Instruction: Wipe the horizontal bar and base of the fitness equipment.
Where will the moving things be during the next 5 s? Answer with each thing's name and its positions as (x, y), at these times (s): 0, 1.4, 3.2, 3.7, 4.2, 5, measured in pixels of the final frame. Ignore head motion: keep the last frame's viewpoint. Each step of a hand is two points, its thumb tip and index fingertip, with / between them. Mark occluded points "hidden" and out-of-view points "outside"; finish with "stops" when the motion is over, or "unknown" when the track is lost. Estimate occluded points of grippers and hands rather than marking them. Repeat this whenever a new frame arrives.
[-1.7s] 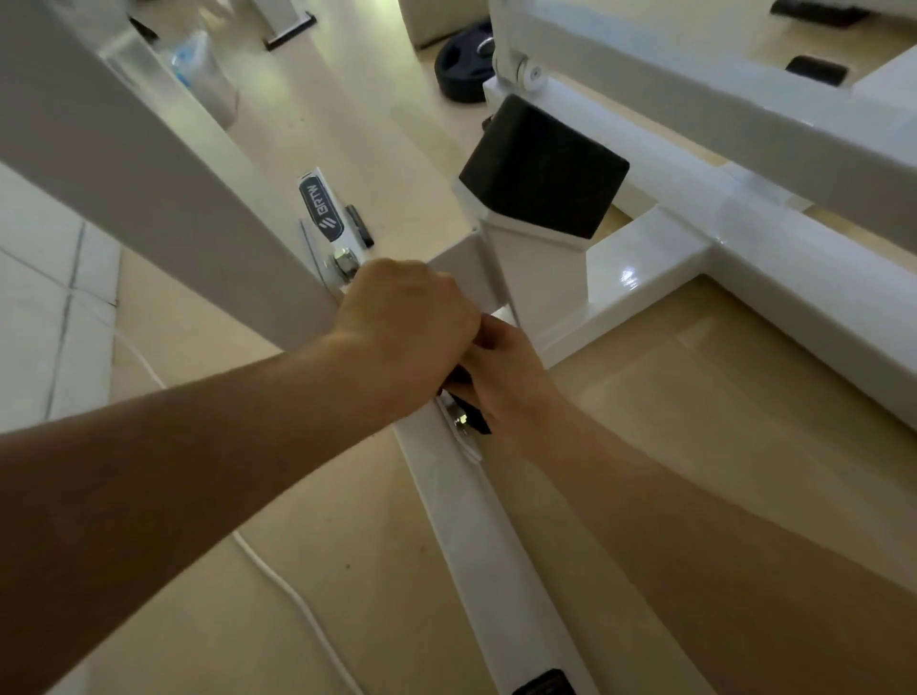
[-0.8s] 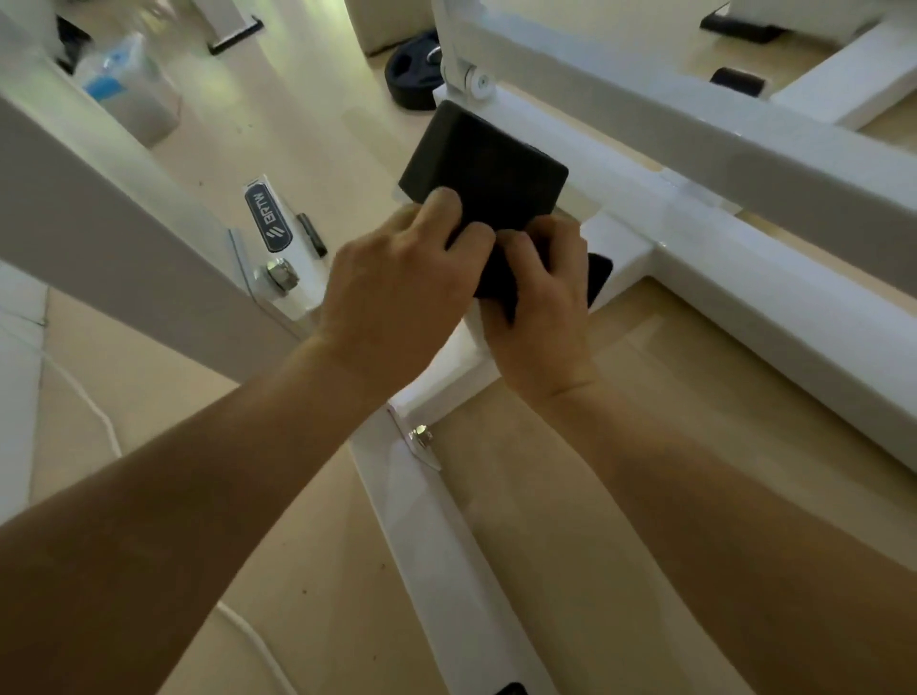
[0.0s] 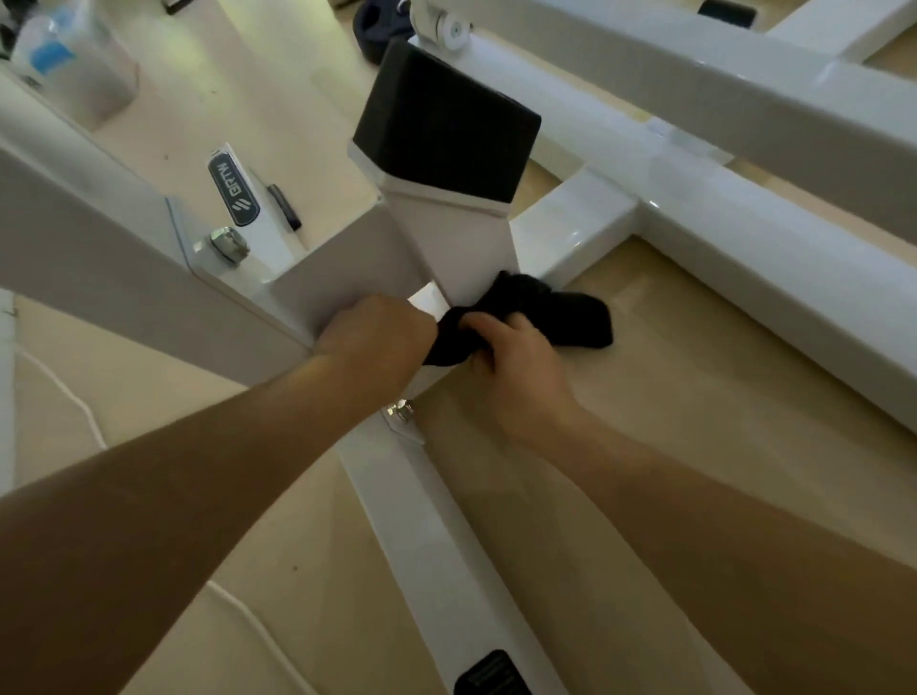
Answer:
black towel: (516, 312) (465, 339) hidden (538, 331) (451, 424) (416, 470)
left hand: (410, 343)/(399, 350) (494, 453)/(483, 447) unknown

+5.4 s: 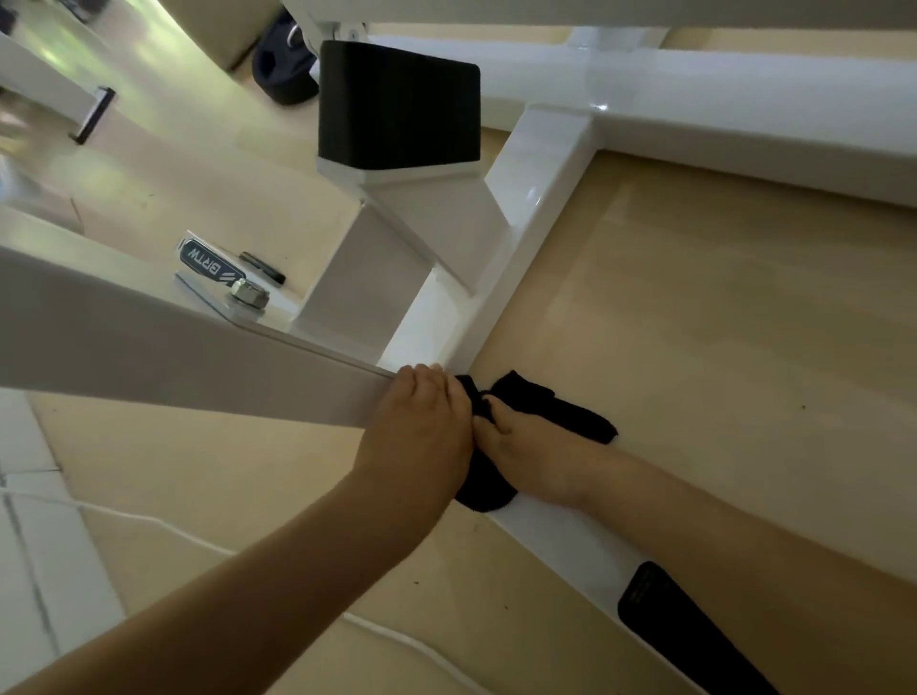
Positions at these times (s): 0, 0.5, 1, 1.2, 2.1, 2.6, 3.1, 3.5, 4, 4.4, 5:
black towel: (499, 430) (501, 448) (489, 355) (485, 345) (581, 187) (544, 237) (576, 322) (521, 431) (549, 430) (586, 376) (505, 305)
left hand: (453, 417)/(449, 367) (457, 430)/(474, 417) (456, 377)/(459, 356) (467, 385)/(469, 367) (557, 218)/(570, 161) (527, 279)/(552, 231) (473, 357)/(446, 355) (462, 338)/(436, 346) (467, 363)/(460, 369) (592, 369)/(586, 355) (490, 296)/(482, 287)
right hand: (472, 414)/(473, 420) (464, 446)/(466, 451) (476, 369)/(473, 389) (486, 373)/(471, 365) (558, 230)/(577, 187) (527, 285)/(538, 236) (571, 249)/(592, 283) (449, 386)/(439, 375) (490, 373)/(479, 380) (549, 274)/(586, 240) (501, 316)/(498, 290)

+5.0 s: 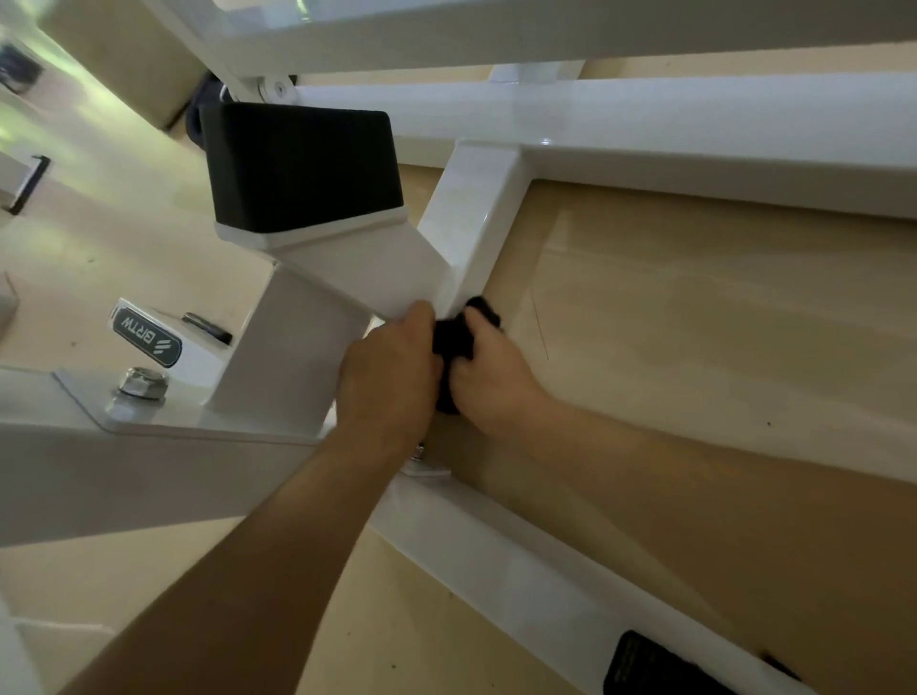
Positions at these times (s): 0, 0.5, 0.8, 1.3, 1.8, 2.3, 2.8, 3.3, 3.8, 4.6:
black towel: (453, 348) (500, 256) (527, 171) (568, 185) (580, 193) (690, 166) (843, 160) (842, 193) outside outside
left hand: (436, 341)/(426, 333) (467, 303)/(465, 233) (488, 204)/(474, 168) (526, 191)/(516, 148) (530, 193)/(535, 169) (654, 147)/(635, 167) (877, 180)/(825, 201) (801, 146)/(744, 172) outside outside
right hand: (450, 360)/(446, 333) (465, 315)/(481, 238) (526, 233)/(508, 146) (582, 212)/(566, 145) (610, 238)/(601, 166) (700, 216)/(685, 181) (916, 183)/outside outside outside outside

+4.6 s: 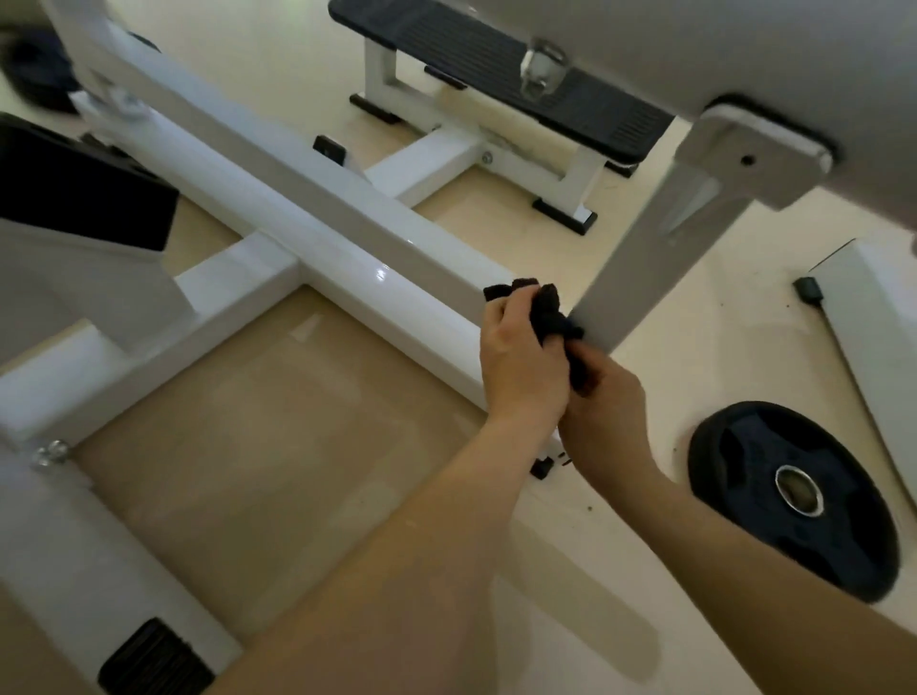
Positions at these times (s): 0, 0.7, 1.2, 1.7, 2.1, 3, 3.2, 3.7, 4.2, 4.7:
black towel: (549, 321) (423, 251) (587, 300) (582, 343) (569, 381) (558, 468) (553, 486) (527, 466) (563, 382) (685, 277)
left hand: (548, 326)/(541, 285) (439, 258)/(404, 214) (593, 325)/(589, 288) (605, 349)/(593, 325) (589, 391)/(567, 348) (524, 483)/(530, 438) (520, 491)/(524, 452) (512, 504)/(515, 450) (576, 376)/(566, 346) (658, 300)/(680, 252)
right hand: (554, 367)/(539, 356) (454, 293)/(437, 251) (621, 342)/(629, 298) (590, 387)/(598, 365) (613, 394)/(586, 375) (527, 498)/(542, 443) (528, 515)/(530, 480) (516, 479)/(507, 441) (558, 376)/(553, 370) (684, 296)/(715, 208)

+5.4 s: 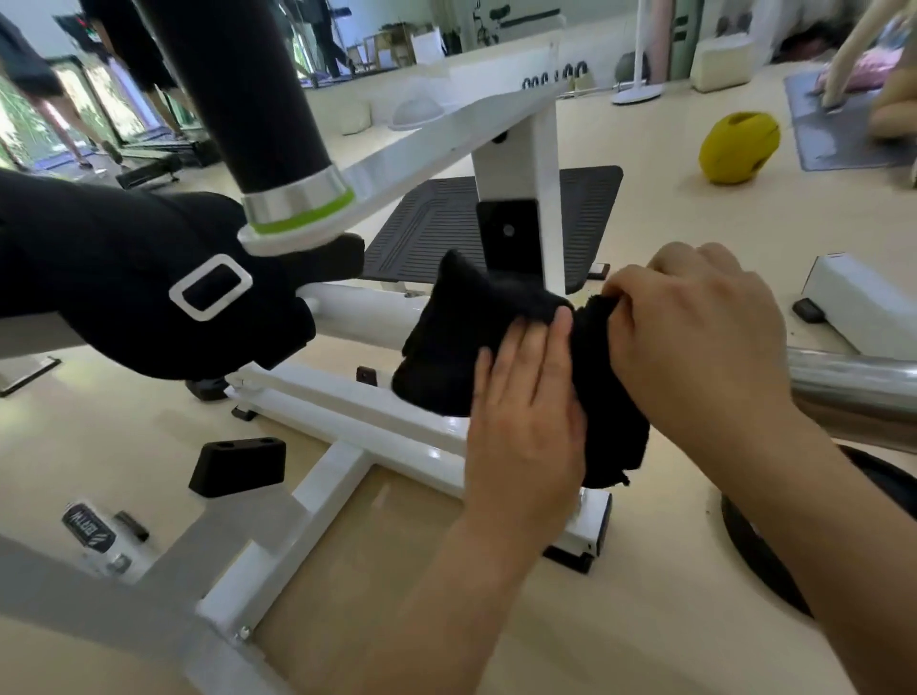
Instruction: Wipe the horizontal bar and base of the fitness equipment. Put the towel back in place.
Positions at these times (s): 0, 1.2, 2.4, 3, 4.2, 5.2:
black towel: (509, 358) (570, 336) (419, 19) (500, 138) (445, 55) hidden
left hand: (557, 375)/(544, 311) (639, 402)/(609, 319) outside (459, 117)/(463, 160) (376, 66)/(372, 81) unknown
right hand: (632, 303)/(627, 307) (665, 303)/(639, 303) outside (499, 118)/(526, 147) (473, 36)/outside unknown

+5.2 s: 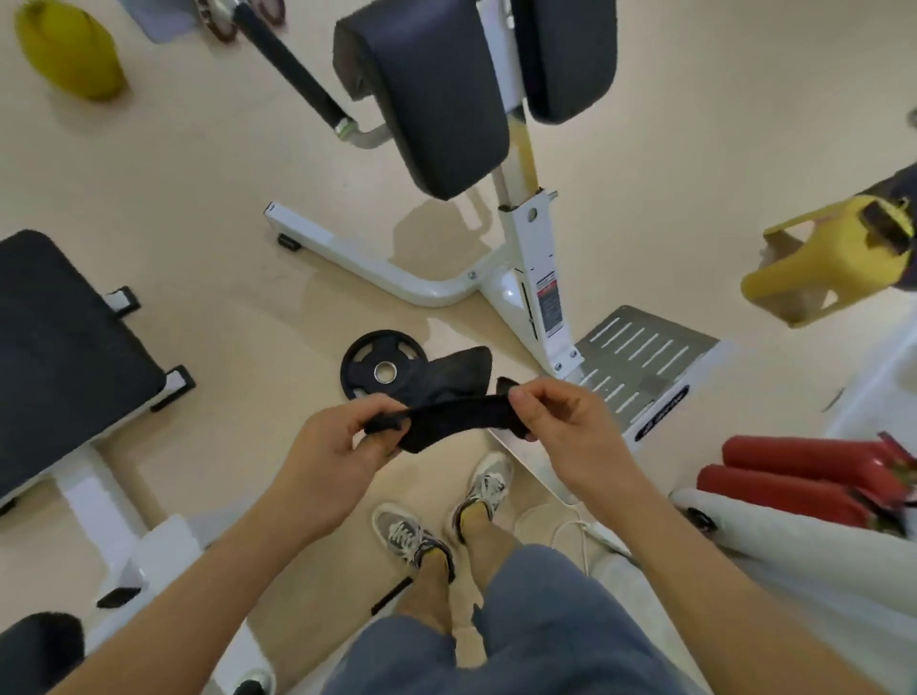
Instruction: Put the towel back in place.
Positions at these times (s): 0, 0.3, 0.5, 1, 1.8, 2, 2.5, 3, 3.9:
black towel: (453, 404) (616, 361) (747, 322) outside outside outside outside outside outside
left hand: (396, 425)/(416, 431) (605, 265)/(625, 284) (727, 219)/(734, 252) (885, 158)/outside outside outside outside outside outside
right hand: (507, 392)/(498, 413) (664, 389)/(668, 394) (825, 368)/(812, 372) outside outside outside outside outside outside

